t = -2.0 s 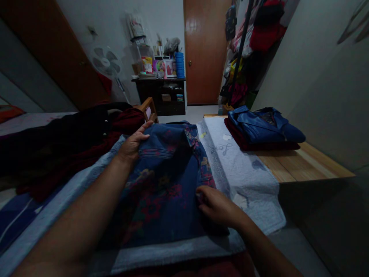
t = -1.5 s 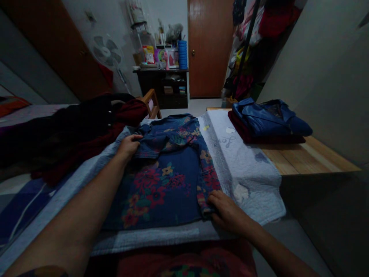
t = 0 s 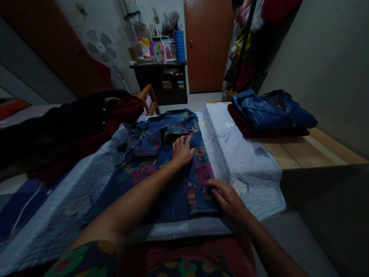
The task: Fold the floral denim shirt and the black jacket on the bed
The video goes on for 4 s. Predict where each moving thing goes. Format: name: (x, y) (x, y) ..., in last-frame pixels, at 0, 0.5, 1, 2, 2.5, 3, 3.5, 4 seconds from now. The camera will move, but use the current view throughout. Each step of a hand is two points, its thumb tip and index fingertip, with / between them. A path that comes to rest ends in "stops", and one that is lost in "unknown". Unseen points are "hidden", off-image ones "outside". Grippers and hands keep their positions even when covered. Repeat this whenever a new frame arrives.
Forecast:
left hand: (193, 149)/(190, 137) (202, 161)/(202, 151) (194, 154)/(195, 148) (166, 133)/(165, 136) unknown
right hand: (213, 191)/(204, 186) (206, 206)/(202, 187) (199, 155)/(194, 149) (192, 130)/(193, 128) (195, 113)/(194, 113) (192, 117)/(195, 116) (192, 115)/(194, 114) (184, 121)/(189, 117)

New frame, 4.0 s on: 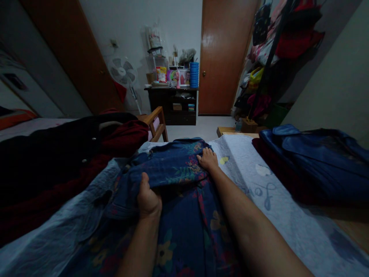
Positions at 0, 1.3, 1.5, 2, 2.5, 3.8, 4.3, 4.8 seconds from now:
floral denim shirt: (168, 208) (150, 236) (148, 237) (147, 241) (153, 228) (160, 210) stops
left hand: (145, 172)/(148, 164) (190, 256)/(183, 233) outside/(205, 252) (193, 230)/(180, 210) (191, 232)/(188, 224) (181, 211)/(177, 220) (177, 213)/(172, 219) (183, 215)/(177, 198)
right hand: (197, 155)/(204, 149) (233, 209)/(222, 214) (230, 229)/(222, 227) (233, 276)/(221, 239) (228, 207)/(227, 198) (205, 151)/(206, 153) (205, 149)/(207, 152) (203, 150)/(204, 151)

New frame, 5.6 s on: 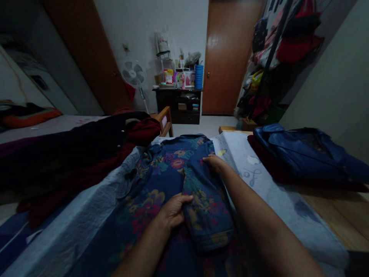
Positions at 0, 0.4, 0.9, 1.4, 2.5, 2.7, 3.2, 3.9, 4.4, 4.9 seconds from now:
floral denim shirt: (171, 186) (167, 188) (166, 195) (168, 199) (169, 193) (170, 192) (171, 192) (174, 190) (175, 190) (178, 187)
left hand: (195, 199)/(197, 193) (192, 206)/(199, 201) (201, 235)/(184, 203) (201, 249)/(200, 219) (217, 210)/(218, 195) (207, 193)/(208, 182) (208, 182)/(208, 174) (213, 165)/(213, 157) (209, 150)/(214, 149) (211, 148)/(213, 148)
right hand: (202, 159)/(203, 158) (209, 171)/(209, 173) (217, 201)/(215, 196) (225, 238)/(227, 207) (222, 253)/(218, 225) (222, 252)/(218, 226) (207, 207)/(209, 191) (208, 207)/(208, 192) unknown

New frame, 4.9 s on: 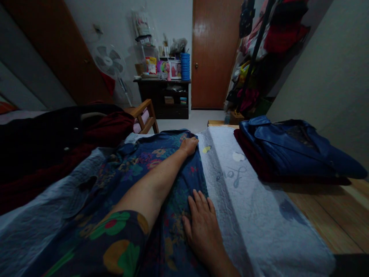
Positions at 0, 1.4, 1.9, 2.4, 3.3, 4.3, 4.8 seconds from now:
floral denim shirt: (152, 194) (148, 197) (142, 200) (140, 200) (132, 213) (132, 215) (134, 210)
left hand: (194, 145)/(197, 145) (187, 178)/(189, 167) (168, 179)/(167, 166) (183, 189)/(185, 178) (185, 235)/(189, 212) outside/(154, 248) (76, 218)/(78, 202)
right hand: (186, 216)/(188, 197) (186, 216)/(188, 198) (185, 216)/(188, 198) (185, 217)/(188, 199) outside/(189, 247) (178, 251)/(179, 222) (176, 255)/(177, 226)

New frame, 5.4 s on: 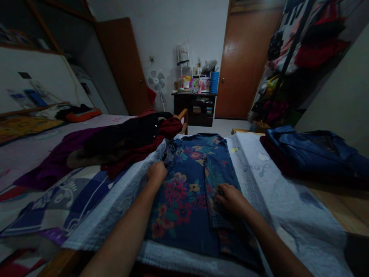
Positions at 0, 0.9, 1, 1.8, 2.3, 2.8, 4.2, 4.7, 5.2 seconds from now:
right hand: (218, 197)/(216, 192) (198, 170)/(195, 169) (196, 166)/(195, 165) (195, 156)/(194, 156) (195, 155)/(194, 155) (195, 155)/(194, 155) (205, 153)/(208, 149) stops

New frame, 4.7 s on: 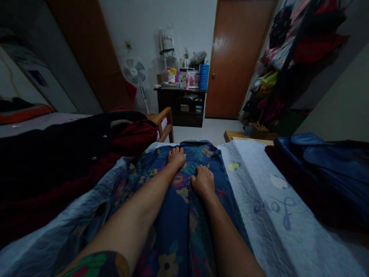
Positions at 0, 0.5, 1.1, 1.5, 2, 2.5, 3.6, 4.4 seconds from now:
floral denim shirt: (170, 212) (169, 212) (169, 211) (168, 211) (168, 209) (167, 209) (161, 218) (155, 233)
left hand: (185, 154)/(184, 150) (190, 156)/(185, 149) (182, 150)/(178, 145) (177, 146)/(177, 146) (176, 144)/(175, 144) (176, 147)/(174, 142) (129, 208)/(135, 183) (99, 237)/(105, 207)
right hand: (193, 176)/(196, 167) (193, 176)/(196, 167) (193, 176)/(197, 167) (193, 176)/(197, 167) (193, 176)/(197, 168) (193, 176)/(197, 167) (194, 176)/(196, 170) (139, 229)/(147, 204)

